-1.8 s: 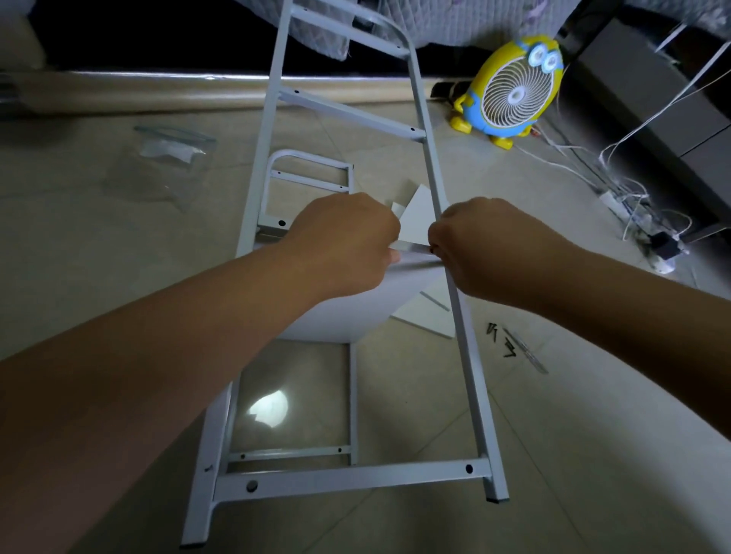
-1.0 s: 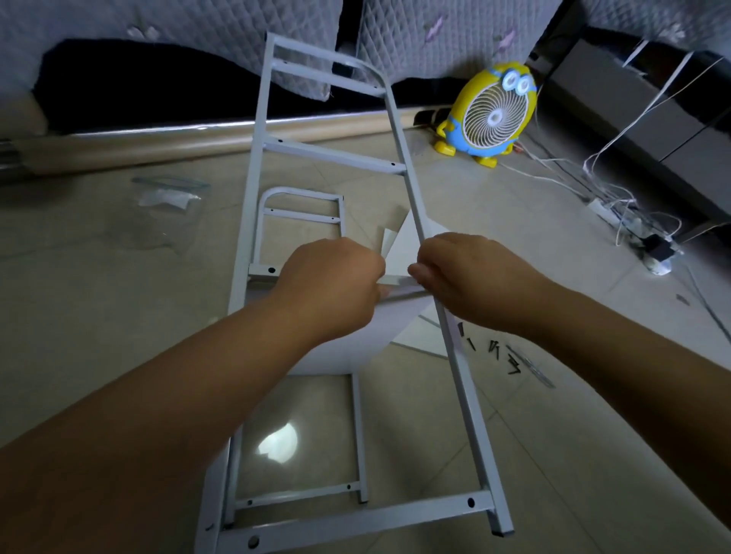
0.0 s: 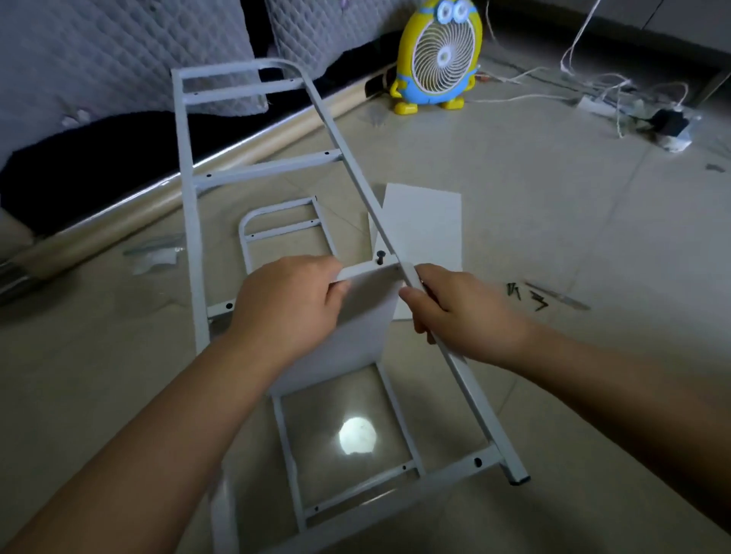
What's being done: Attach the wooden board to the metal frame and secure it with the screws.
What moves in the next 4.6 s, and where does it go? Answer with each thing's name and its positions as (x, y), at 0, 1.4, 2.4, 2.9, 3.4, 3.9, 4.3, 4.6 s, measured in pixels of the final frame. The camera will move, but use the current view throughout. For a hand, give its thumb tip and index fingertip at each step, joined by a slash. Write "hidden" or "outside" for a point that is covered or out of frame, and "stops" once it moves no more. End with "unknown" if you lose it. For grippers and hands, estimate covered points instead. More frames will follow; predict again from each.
clear-handled Phillips screwdriver: (560, 297) (560, 297) (538, 297) (479, 357) (459, 277) (441, 296) (457, 210) (446, 107)
clear-handled flat screwdriver: (560, 297) (560, 297) (533, 294) (465, 361) (471, 378) stops
left hand: (352, 268)/(326, 287) (372, 230)/(376, 242) (377, 228)/(371, 244) (379, 228)/(377, 239) (375, 235)/(377, 241) (328, 292)/(295, 312) (303, 305)/(293, 312) (303, 318)/(294, 311)
right hand: (396, 282)/(411, 301) (534, 320)/(546, 298) (540, 317)/(544, 306) (492, 369)/(487, 366) (428, 297)/(435, 299) (415, 305)/(412, 303) (452, 229)/(433, 203) (432, 113)/(422, 113)

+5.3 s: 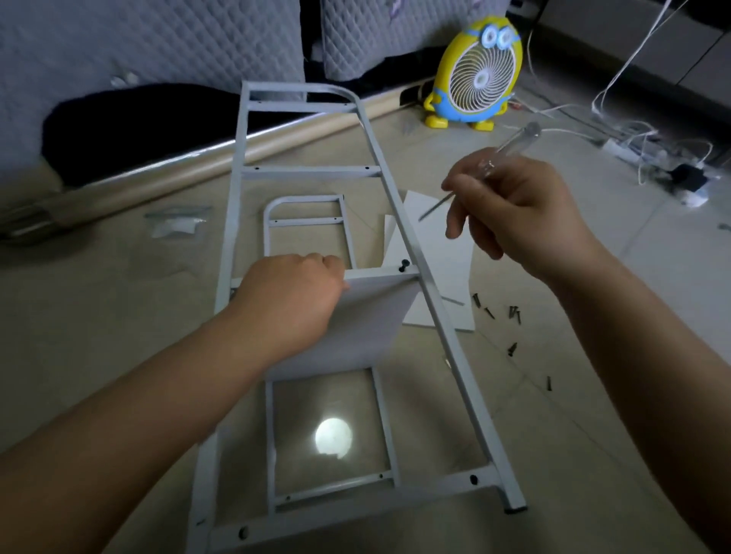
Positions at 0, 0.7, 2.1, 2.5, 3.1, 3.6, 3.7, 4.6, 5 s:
clear-handled Phillips screwdriver: (482, 171) (457, 203) (423, 202) (452, 204) (455, 202) (437, 194) (434, 194) (437, 195) (430, 191)
left hand: (345, 270)/(328, 262) (334, 282)/(311, 291) (310, 303)/(309, 295) (313, 305)/(308, 298) (315, 300)/(307, 296) (320, 276)/(309, 294) (318, 283)/(311, 293) (306, 307)/(307, 293) (315, 304)/(308, 293)
right hand: (453, 174)/(449, 187) (454, 167)/(436, 214) (395, 184)/(391, 143) (470, 142)/(442, 184) (476, 138)/(447, 180) (436, 130)/(431, 182) (425, 129)/(422, 188) (431, 139)/(452, 174) (420, 119)/(435, 170)

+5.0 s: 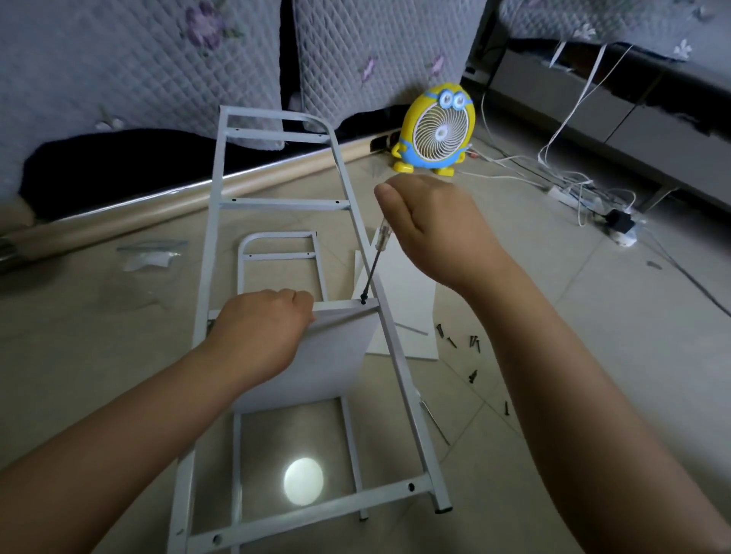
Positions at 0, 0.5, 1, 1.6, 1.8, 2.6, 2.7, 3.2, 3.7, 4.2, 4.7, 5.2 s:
clear-handled Phillips screwdriver: (383, 240) (386, 247) (385, 245) (391, 253) (383, 243) (374, 246) (376, 247) (384, 254) (385, 252) (368, 252) (385, 252) (376, 250)
left hand: (285, 335)/(279, 325) (286, 330)/(281, 325) (288, 322)/(278, 322) (283, 330)/(278, 323) (290, 315)/(282, 323) (306, 313)/(284, 322) (306, 313)/(284, 323) (310, 307)/(285, 321) (290, 317)/(280, 320) (284, 331)/(277, 325) (281, 336)/(280, 327) (280, 344)/(279, 332)
right hand: (374, 184)/(388, 222) (367, 204)/(405, 232) (374, 201)/(362, 220) (378, 204)/(424, 232) (371, 198)/(382, 217) (359, 187)/(377, 218) (367, 202)/(353, 214) (373, 214)/(395, 239) (375, 220)/(372, 229) (355, 207)/(365, 229) (381, 226)/(377, 238) (369, 212)/(374, 227)

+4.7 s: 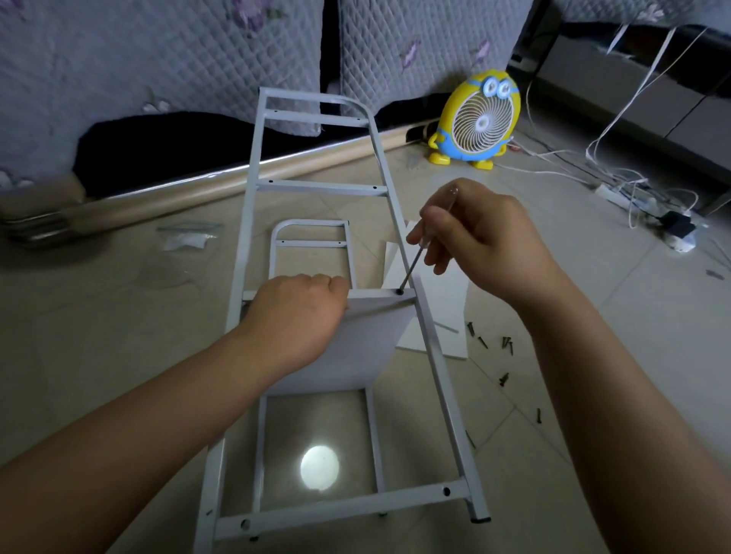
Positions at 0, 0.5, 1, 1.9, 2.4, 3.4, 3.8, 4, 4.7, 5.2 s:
white metal frame with wooden board: (329, 316) (329, 315) (327, 314) (317, 286) (315, 285) (349, 285) (337, 292) (329, 288) (304, 284) (326, 306)
clear-handled Phillips screwdriver: (428, 238) (418, 234) (486, 214) (498, 330) (522, 389) (523, 405) (533, 330) (524, 294) (322, 244) (317, 255)
black screw: (400, 291) (400, 290) (375, 243) stops
black screw: (539, 416) (539, 416) (539, 416) (539, 416) hidden hidden (530, 337) (525, 257) (254, 240) (224, 264)
left hand: (312, 322)/(312, 312) (311, 330)/(310, 317) (315, 327)/(311, 313) (338, 276)/(324, 244) (360, 316)/(375, 272) (492, 321)/(471, 328) (491, 295)/(473, 306) (429, 266)/(415, 270) (261, 284)/(225, 252) (269, 303)/(270, 284)
right hand: (426, 208)/(421, 222) (414, 194)/(417, 211) (507, 170)/(495, 184) (483, 333)/(494, 351) (523, 398)/(519, 401) (529, 411)/(532, 412) (523, 334)/(526, 347) (520, 258)/(505, 268) (310, 250)/(309, 253) (304, 262)/(300, 266)

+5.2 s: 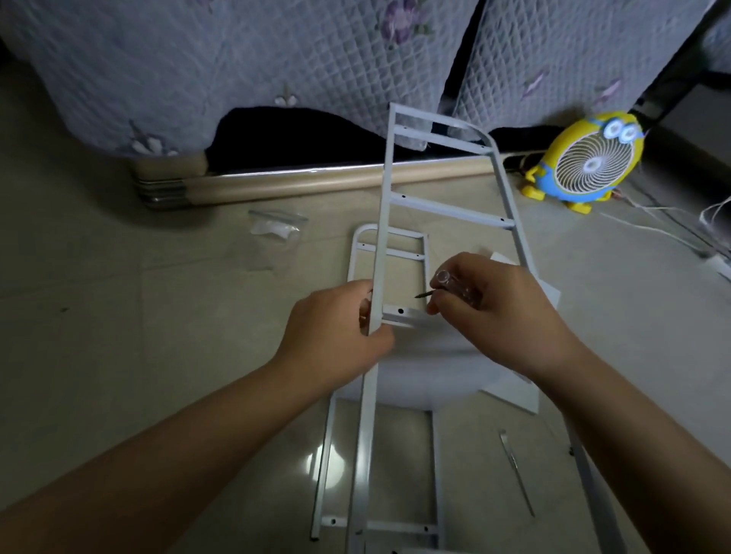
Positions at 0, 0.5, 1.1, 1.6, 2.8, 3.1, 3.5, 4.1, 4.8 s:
white metal frame with wooden board: (445, 337) (451, 343) (450, 347) (442, 356) (444, 357) (446, 356) stops
clear-handled Phillips screwdriver: (455, 286) (452, 296) (577, 269) (500, 442) outside stops
black screw: (424, 295) (429, 307) (551, 273) hidden (396, 322) (395, 320) hidden hidden (402, 324)
left hand: (389, 321)/(389, 300) (380, 304)/(386, 296) (373, 313)/(380, 300) (383, 396)/(393, 368) (380, 325)/(378, 306) (378, 324)/(377, 300) (376, 350)/(386, 324) (379, 351)/(383, 314) (382, 351)/(381, 318)
right hand: (436, 288)/(432, 292) (436, 297)/(430, 303) (554, 272)/(544, 265) (531, 445)/(527, 446) (409, 308)/(399, 301) (406, 309)/(401, 313) (395, 311)/(409, 322) (400, 319)/(424, 331) (427, 327)/(421, 326)

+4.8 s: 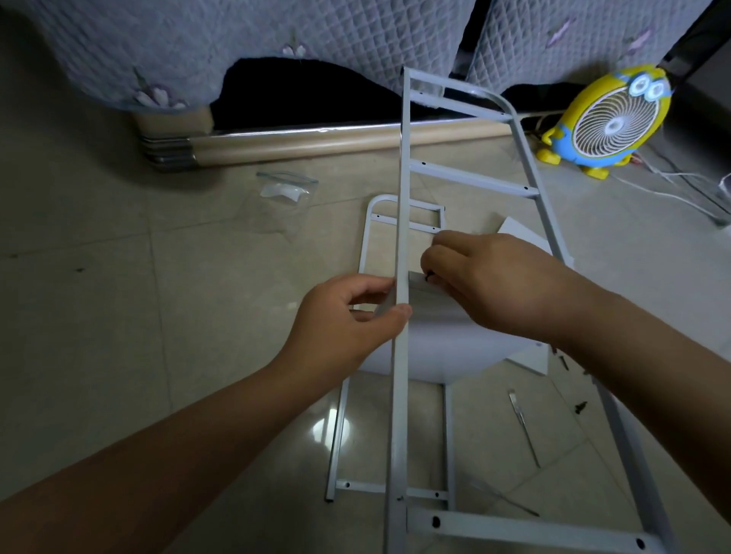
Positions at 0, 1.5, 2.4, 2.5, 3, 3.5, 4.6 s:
white metal frame with wooden board: (474, 311) (482, 311) (478, 307) (479, 307) (484, 317) (466, 304) (494, 316)
left hand: (407, 301)/(406, 270) (407, 302)/(407, 275) (411, 303)/(406, 275) (411, 303)/(406, 274) (402, 307)/(408, 281) (442, 301)/(438, 230) (606, 318)/(575, 330)
right hand: (450, 281)/(445, 279) (409, 269)/(438, 282) (411, 259)/(446, 284) (411, 277)/(436, 277) (422, 268)/(447, 296) (557, 287)/(554, 284) (520, 448)/(521, 446)

